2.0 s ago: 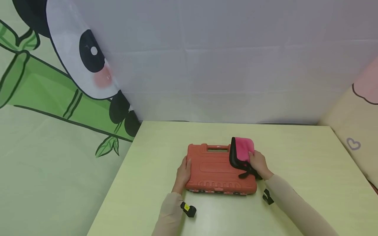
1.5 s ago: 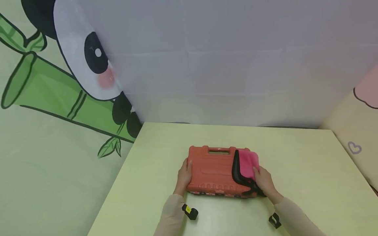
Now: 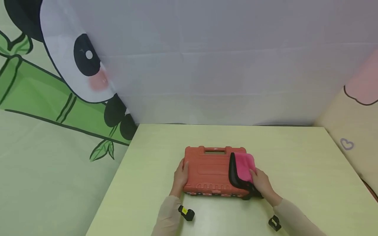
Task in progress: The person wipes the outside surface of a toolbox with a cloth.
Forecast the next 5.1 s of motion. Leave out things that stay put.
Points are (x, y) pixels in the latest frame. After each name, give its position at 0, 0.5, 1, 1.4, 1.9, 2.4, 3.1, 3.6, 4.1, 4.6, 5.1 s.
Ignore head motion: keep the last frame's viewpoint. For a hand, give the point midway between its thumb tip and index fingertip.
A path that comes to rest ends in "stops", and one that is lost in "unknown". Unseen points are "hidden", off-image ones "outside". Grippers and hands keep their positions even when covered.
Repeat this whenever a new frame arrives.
pink cloth with black trim: (243, 170) (244, 177) (236, 163) (231, 153) (226, 153) (198, 152) (229, 149) (245, 154) (220, 156) (201, 155) (197, 155)

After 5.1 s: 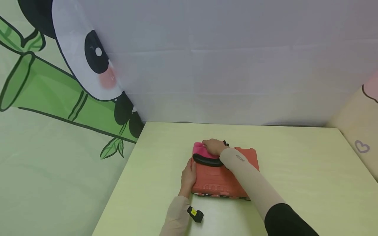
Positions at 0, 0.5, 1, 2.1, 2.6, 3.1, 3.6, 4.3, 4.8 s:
pink cloth with black trim: (207, 153) (225, 152) (247, 151) (226, 151) (210, 151) (209, 151) (231, 149) (256, 151) (256, 154)
right hand: (199, 148) (215, 147) (237, 145) (217, 146) (201, 143) (200, 144) (221, 144) (248, 143) (244, 146)

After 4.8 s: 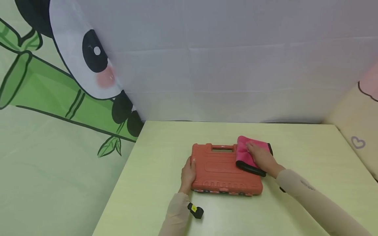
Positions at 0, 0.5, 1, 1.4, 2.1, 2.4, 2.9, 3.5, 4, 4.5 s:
pink cloth with black trim: (253, 155) (254, 176) (240, 175) (216, 172) (211, 174) (210, 174) (210, 174) (210, 175) (199, 170) (198, 167)
left hand: (188, 157) (188, 157) (189, 156) (189, 156) (187, 157) (187, 158) (185, 159) (217, 163) (205, 158) (193, 156)
right hand: (240, 148) (240, 171) (224, 170) (202, 168) (196, 169) (228, 154) (240, 158) (241, 159) (242, 157) (240, 153)

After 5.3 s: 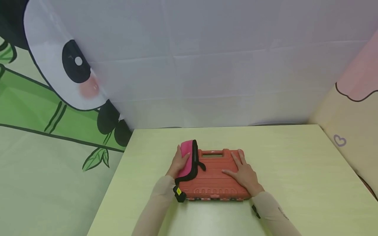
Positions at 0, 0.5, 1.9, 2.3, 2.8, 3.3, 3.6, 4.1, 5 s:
pink cloth with black trim: (188, 161) (187, 167) (189, 160) (187, 169) (178, 195) (175, 194) (180, 177) (183, 170) (185, 195)
left hand: (179, 147) (180, 157) (180, 149) (178, 157) (167, 180) (167, 177) (173, 163) (174, 158) (174, 180)
right hand: (222, 161) (223, 160) (231, 158) (230, 160) (226, 172) (223, 176) (224, 175) (226, 167) (229, 160)

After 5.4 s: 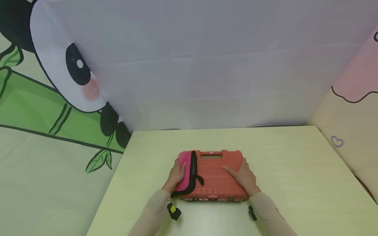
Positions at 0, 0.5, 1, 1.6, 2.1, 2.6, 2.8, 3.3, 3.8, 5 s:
pink cloth with black trim: hidden (185, 166) (187, 178) (190, 200) (190, 171) (190, 165) (189, 172) (187, 197) (187, 190) (188, 181)

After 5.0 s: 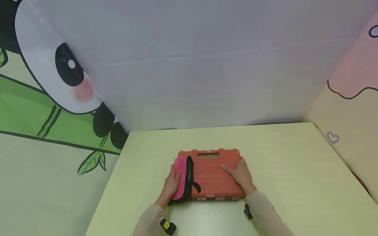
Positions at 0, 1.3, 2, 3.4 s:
pink cloth with black trim: (182, 179) (186, 159) (184, 183) (177, 159)
left hand: (173, 166) (176, 148) (175, 171) (168, 151)

